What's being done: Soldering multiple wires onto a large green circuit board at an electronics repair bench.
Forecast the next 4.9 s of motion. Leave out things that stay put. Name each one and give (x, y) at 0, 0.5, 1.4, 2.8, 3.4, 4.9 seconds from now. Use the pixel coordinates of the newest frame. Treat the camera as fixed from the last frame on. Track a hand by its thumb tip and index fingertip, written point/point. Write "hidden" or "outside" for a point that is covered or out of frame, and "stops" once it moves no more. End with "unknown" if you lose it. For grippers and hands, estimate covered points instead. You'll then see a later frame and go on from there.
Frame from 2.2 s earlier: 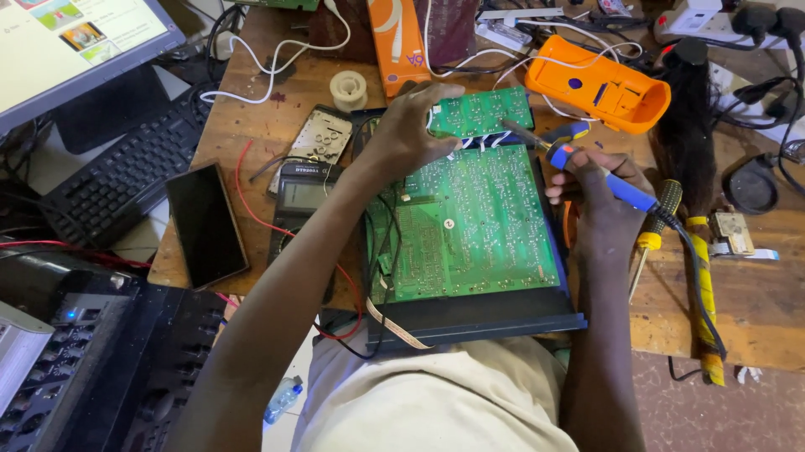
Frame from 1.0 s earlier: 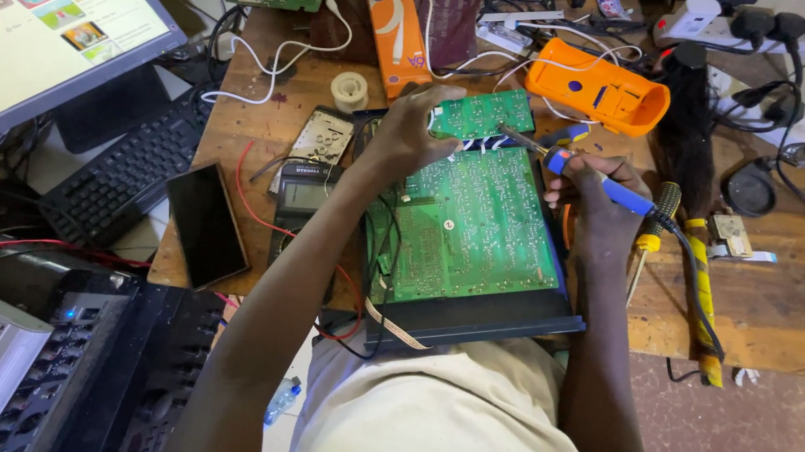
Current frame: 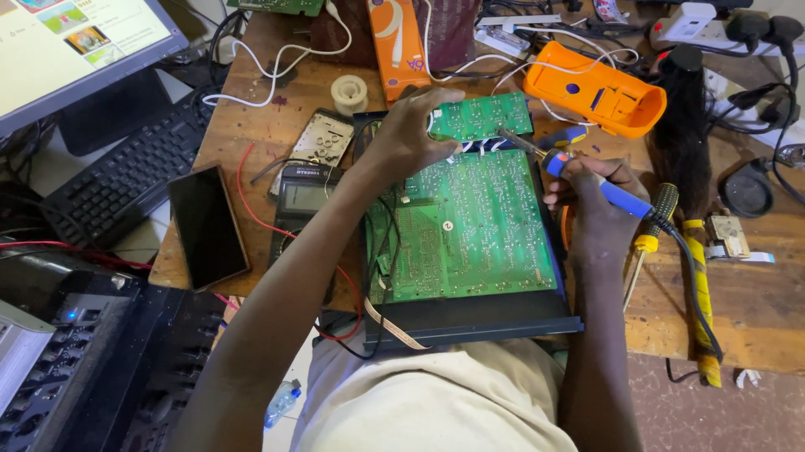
blue soldering iron: (585, 177) (591, 177) (637, 172) outside outside (741, 174)
left hand: (461, 145)/(463, 93) (461, 146)/(461, 93) (486, 159)/(472, 87) (574, 277)/(570, 214) (470, 180)/(465, 150) (452, 150)/(444, 98)
right hand: (571, 162)/(572, 166) (581, 161)/(583, 167) (659, 168)/(649, 166) outside outside (787, 167)/(749, 144)

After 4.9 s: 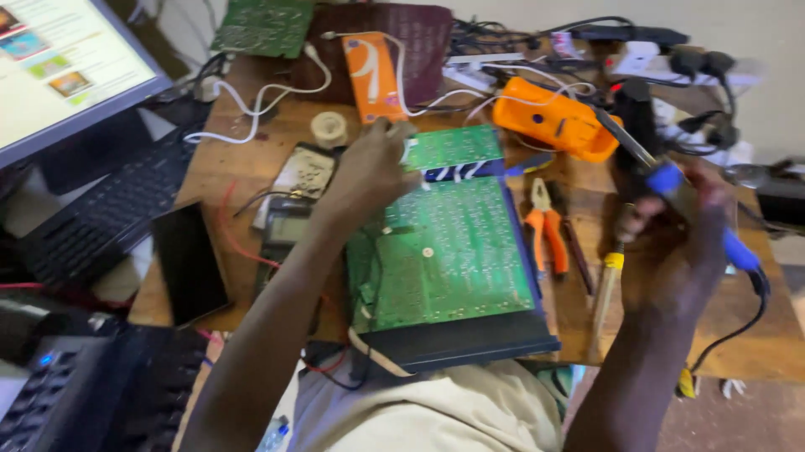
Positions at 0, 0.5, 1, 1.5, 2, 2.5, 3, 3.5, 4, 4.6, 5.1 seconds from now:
blue soldering iron: (682, 197) (514, 153) (482, 148) (475, 149) (520, 184) (519, 205) (513, 206) (517, 205) (515, 204) (516, 203) (521, 202)
right hand: (718, 190)/(687, 169) (473, 179)/(504, 139) (441, 169)/(471, 142) (435, 171)/(461, 144) (498, 176)/(506, 167) (515, 190)/(505, 190) (512, 192)/(501, 190) (522, 191)/(503, 187) (517, 189)/(500, 187) (520, 189)/(501, 183) (524, 187)/(506, 186)

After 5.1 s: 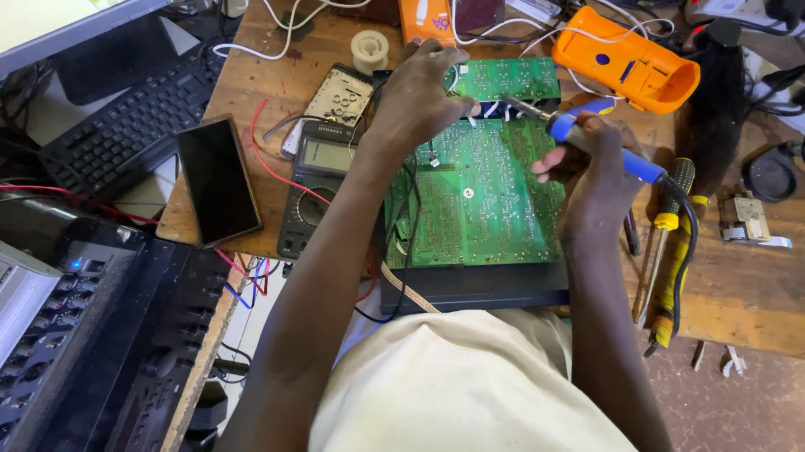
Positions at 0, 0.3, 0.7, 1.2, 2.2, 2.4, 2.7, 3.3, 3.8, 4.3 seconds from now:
blue soldering iron: (587, 141) (586, 140) (584, 141) (539, 156) (481, 153) (480, 160) (475, 174) (435, 111) (440, 138) (442, 137)
black and pink toothbrush: (631, 229) (631, 229) (631, 229) (631, 229) (631, 229) (631, 229) (631, 229) (642, 190) (606, 109) (564, 116)
left hand: (475, 103)/(466, 54) (473, 104)/(466, 52) (475, 105)/(467, 53) (471, 118)/(473, 95) (500, 147)/(495, 124) (503, 162)/(497, 148) (493, 192)/(465, 175) (433, 116)/(430, 107) (436, 138)/(436, 128) (438, 137)/(439, 128)
right hand: (597, 121)/(571, 122) (595, 127)/(571, 118) (593, 125)/(567, 118) (524, 156)/(544, 140) (679, 161)/(678, 166) (632, 199)/(641, 195) (629, 207)/(633, 201) (625, 198)/(646, 238) (592, 144)/(597, 150) (557, 171)/(556, 153)

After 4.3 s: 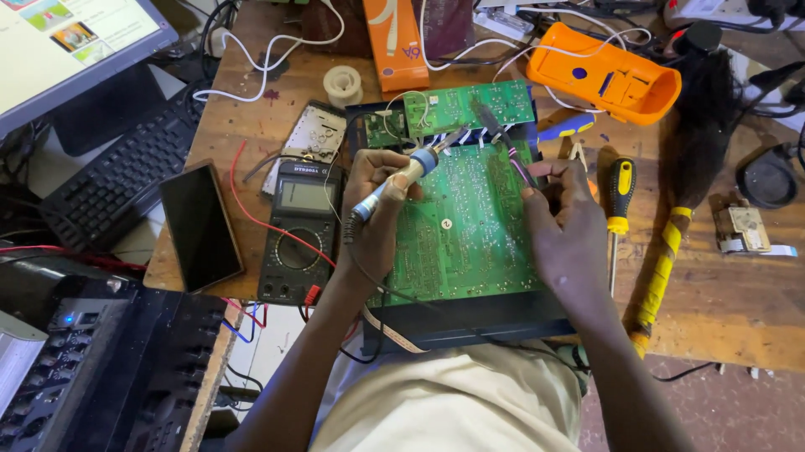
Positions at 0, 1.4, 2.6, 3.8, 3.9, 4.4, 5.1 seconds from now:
black and pink toothbrush: (514, 157) (502, 180) (539, 158) (543, 159) (536, 161) (507, 177) (528, 164)
left hand: (402, 176)/(407, 164) (391, 181)/(393, 159) (405, 180)/(410, 164) (409, 181)/(413, 167) (407, 182)/(411, 167) (390, 188)/(392, 170) (394, 187)/(397, 168)
right hand: (529, 198)/(529, 178) (518, 211)/(508, 195) (557, 191)/(548, 167) (553, 192)/(546, 169) (547, 195)/(539, 175) (525, 210)/(508, 195) (541, 195)/(529, 177)

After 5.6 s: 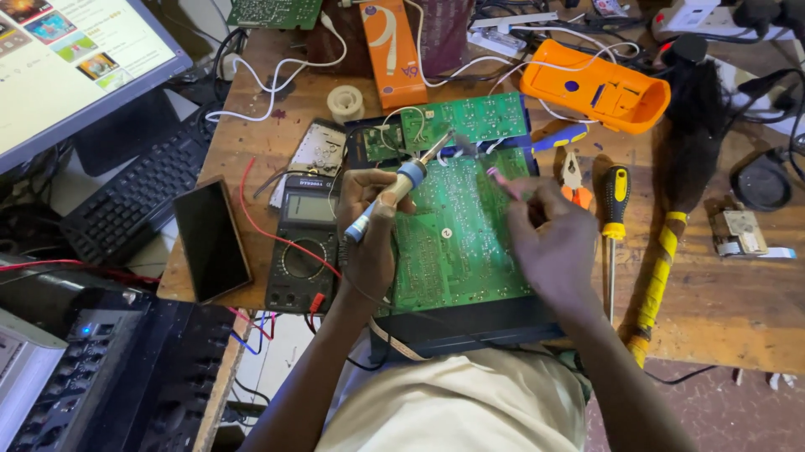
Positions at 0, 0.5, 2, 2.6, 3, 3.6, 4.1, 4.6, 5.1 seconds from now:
black and pink toothbrush: (499, 178) (523, 165) (524, 163) (525, 164) (524, 164) (521, 164) (521, 165) (509, 173) (498, 178)
right hand: (517, 208)/(504, 199) (543, 199)/(533, 178) (543, 193)/(534, 173) (544, 194)/(537, 173) (543, 195)/(535, 174) (539, 195)/(531, 175) (539, 197)/(529, 178) (526, 204)/(517, 191) (520, 207)/(507, 192)

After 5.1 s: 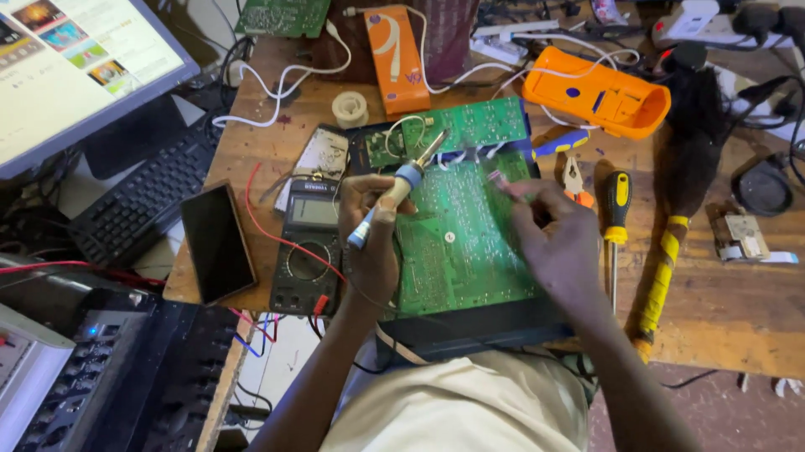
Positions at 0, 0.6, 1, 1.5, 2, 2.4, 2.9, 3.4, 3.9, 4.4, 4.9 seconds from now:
blue soldering iron: (399, 187) (409, 190) (412, 191) (417, 193) (415, 195) (414, 192) (417, 190) (412, 188) (400, 175) stops
black and pink toothbrush: (499, 181) (531, 164) (532, 163) (532, 166) (530, 165) (526, 166) (526, 168) (519, 167) (527, 163) (517, 166) (515, 165)
left hand: (390, 200)/(390, 184) (403, 194)/(404, 181) (407, 196)/(410, 183) (412, 198)/(416, 187) (412, 200)/(413, 189) (410, 197)/(413, 185) (413, 196)/(416, 185) (406, 192)/(407, 180) (390, 174)/(394, 176) stops
right hand: (521, 209)/(509, 194) (546, 196)/(545, 175) (544, 198)/(544, 176) (545, 199)/(543, 178) (546, 198)/(543, 178) (542, 199)/(537, 180) (541, 202)/(537, 183) (536, 203)/(532, 185) (545, 195)/(542, 178) (538, 196)/(532, 181) (535, 194)/(530, 180)

